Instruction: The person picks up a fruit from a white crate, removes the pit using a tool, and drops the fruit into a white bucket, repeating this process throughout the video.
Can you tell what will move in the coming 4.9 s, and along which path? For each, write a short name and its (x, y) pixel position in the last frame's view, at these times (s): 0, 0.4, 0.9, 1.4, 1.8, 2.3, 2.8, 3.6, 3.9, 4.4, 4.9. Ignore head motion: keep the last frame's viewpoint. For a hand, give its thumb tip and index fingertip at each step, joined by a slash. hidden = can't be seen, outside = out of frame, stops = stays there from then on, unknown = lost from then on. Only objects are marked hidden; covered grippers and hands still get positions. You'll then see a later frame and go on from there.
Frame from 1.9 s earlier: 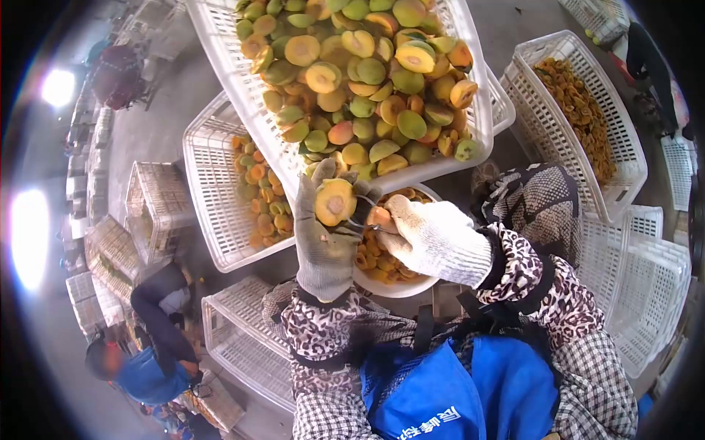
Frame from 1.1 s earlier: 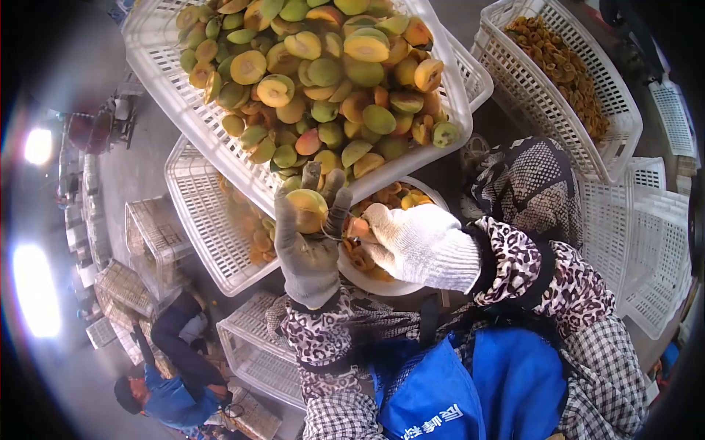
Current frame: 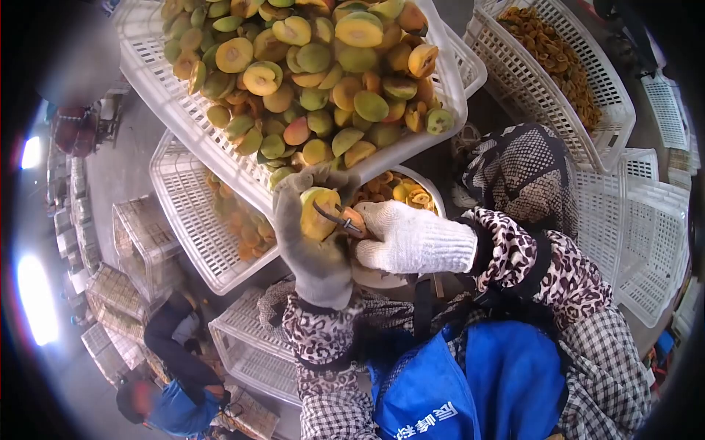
pitting tool with wooden handle: (346, 220) (348, 230) (354, 234) (341, 276) (351, 245) (363, 205) (347, 211) (353, 218) (356, 228) (346, 249) (343, 240)
yellow peach half: (319, 213) (332, 212) (346, 210) (249, 248) hidden hidden hidden hidden hidden hidden hidden
orange peach half: hidden hidden hidden hidden hidden (335, 184) (323, 207) (328, 206) (335, 211) (322, 230) hidden
left hand: (298, 193)/(314, 178) (324, 192)/(327, 183) (335, 185)/(342, 188) (241, 229)/(235, 221) (318, 164)/(323, 137) (313, 177)/(326, 150) (296, 191)/(330, 177) (279, 194)/(324, 171) (291, 183)/(332, 189) (282, 198)/(317, 208) (275, 194)/(262, 181)
right hand: (359, 248)/(363, 241) (364, 250)/(363, 240) (367, 270)/(359, 272) (363, 297)/(357, 288) (431, 220)/(432, 209) (380, 233)/(390, 213) (363, 239)/(371, 213) (369, 250)/(370, 248) (375, 258)/(379, 254) (370, 277)/(374, 278) (414, 226)/(407, 216)

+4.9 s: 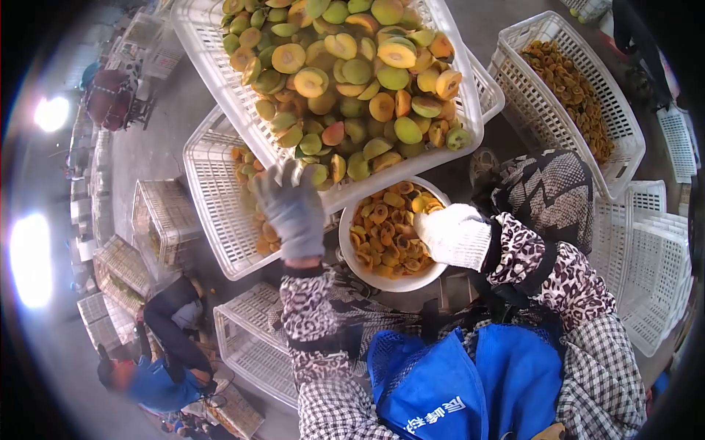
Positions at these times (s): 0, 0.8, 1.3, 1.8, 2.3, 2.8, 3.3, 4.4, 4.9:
pitting tool with wooden handle: (366, 227) (364, 212) (363, 225) (364, 230) (374, 266) (376, 236) (378, 205) (370, 224) (376, 258)
yellow-green peach half: hidden (331, 202) (340, 215) (348, 212) (295, 220) hidden hidden hidden hidden
orange peach half: hidden hidden hidden hidden hidden hidden (347, 191) (347, 211) (346, 232)
left hand: (307, 182)/(298, 169) (343, 188)/(330, 174) (319, 185)/(347, 190) (318, 178)/(351, 194) (276, 194)/(287, 200) (334, 175)/(337, 155) (316, 172)/(344, 163) (313, 177)/(345, 188) (311, 199)/(329, 208)
right hand: (429, 231)/(424, 221) (379, 233)/(389, 213) (370, 243)/(384, 234) (375, 256)/(377, 260) (393, 286)/(390, 279) (438, 225)/(441, 221) (385, 232)/(394, 209) (378, 255)/(378, 256) (402, 282)/(396, 277)

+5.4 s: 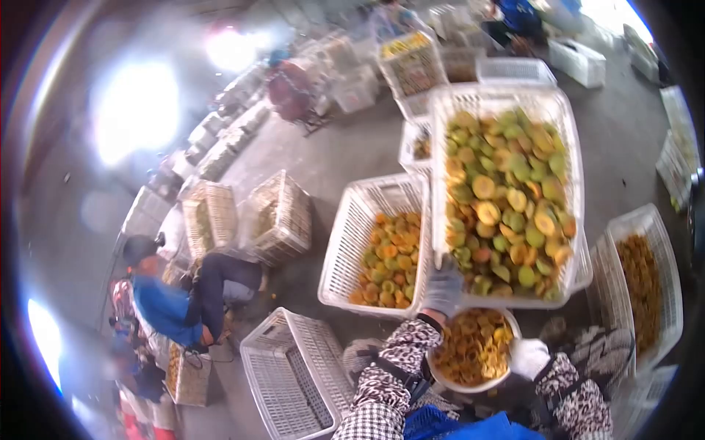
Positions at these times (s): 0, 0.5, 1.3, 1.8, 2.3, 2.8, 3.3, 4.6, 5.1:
pitting tool with wooden handle: (492, 313) (511, 281) (483, 299) (485, 303) (479, 313) (497, 310) (513, 307) (482, 316) (479, 320)
yellow peach half: hidden hidden hidden hidden hidden hidden (481, 270) (484, 297) (479, 302)
left hand: (459, 281)/(458, 273) (486, 288)/(491, 276) (472, 276)/(479, 267) (472, 271)/(488, 275) (475, 276)/(486, 290) (440, 263)/(435, 261) (486, 274)/(482, 264) (481, 277)/(492, 290) (474, 277)/(486, 289)
right hand: (511, 344)/(515, 340) (499, 296)/(494, 290) (484, 317)/(496, 305) (483, 322)/(483, 333) (477, 332)/(476, 338) (493, 356)/(497, 351) (512, 321)/(521, 318) (482, 330)/(481, 331) (478, 338)/(470, 339)

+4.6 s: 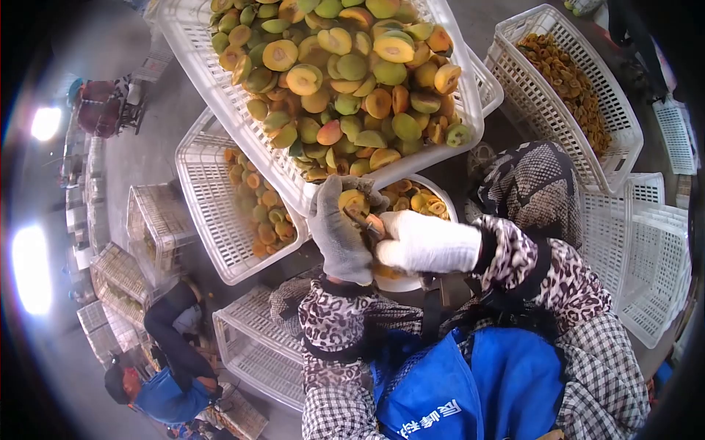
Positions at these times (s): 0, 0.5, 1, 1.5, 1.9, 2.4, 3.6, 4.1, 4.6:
pitting tool with wooden handle: (370, 224) (366, 237) (395, 211) (420, 188) (356, 218) (347, 199) hidden (419, 189) (355, 193)
yellow peach half: (352, 205) (347, 219) hidden hidden hidden hidden hidden hidden hidden
orange peach half: hidden hidden hidden (325, 141) (300, 197) (319, 203) hidden hidden hidden
yellow-green peach half: hidden hidden hidden hidden hidden hidden hidden (322, 164) (325, 189)
left hand: (330, 181)/(360, 185) (316, 192)/(348, 193) (245, 200)/(230, 196) (336, 143)/(322, 122) (268, 188)/(300, 164) (298, 185)/(317, 170) (350, 152)/(342, 128) (327, 170)/(327, 146) (296, 175)/(325, 153)
right hand: (380, 247)/(382, 241) (378, 266)/(372, 265) (430, 234)/(433, 228) (422, 197)/(431, 189) (363, 238)/(365, 211) (367, 222)/(371, 197) (459, 218)/(459, 210) (425, 212)/(424, 187) (370, 217)/(382, 197)

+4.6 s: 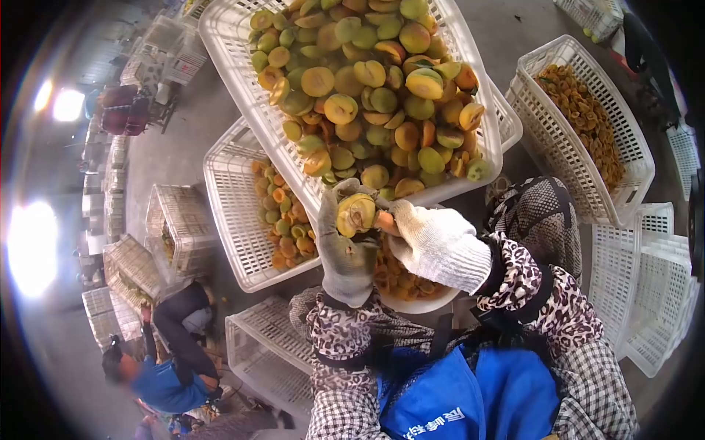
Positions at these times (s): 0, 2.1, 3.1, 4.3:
pitting tool with wooden handle: (381, 220) (430, 242) (372, 240) hidden
orange peach half: hidden (346, 178) (350, 236) (318, 244)
left hand: (332, 201)/(358, 183) (344, 195)/(341, 179) (333, 209)/(345, 198) (298, 214)/(312, 218)
right hand: (393, 242)/(405, 225) (437, 264)/(437, 249) (383, 262)/(388, 239) (425, 279)/(429, 268)

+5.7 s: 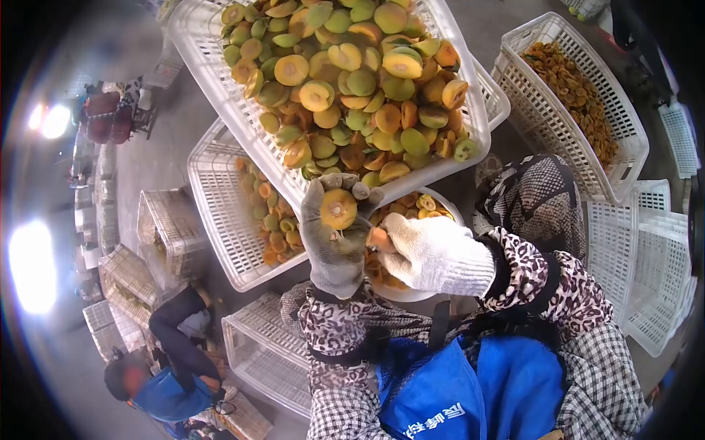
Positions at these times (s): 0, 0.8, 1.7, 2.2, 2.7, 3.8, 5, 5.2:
pitting tool with wooden handle: (372, 236) (375, 238) (394, 257) (402, 236) (414, 207) (393, 227) (382, 273) hidden
yellow peach half: (338, 209) (354, 225) (355, 236) hidden hidden hidden hidden hidden
bright yellow peach half: hidden hidden hidden hidden (377, 188) (375, 213) (254, 229) hidden
left hand: (310, 188)/(343, 183) (323, 190)/(356, 205) (317, 193)/(330, 219) (300, 160)/(302, 140) (381, 217)/(363, 149) (340, 184)/(369, 189) (225, 210)/(236, 207) (275, 183)/(256, 178)
right hand: (386, 257)/(395, 238) (383, 263)/(388, 268) (406, 273)/(403, 263) (445, 241)/(448, 227) (415, 240)/(417, 212) (402, 247)/(403, 239) (390, 290)/(390, 276) (446, 241)/(448, 229)

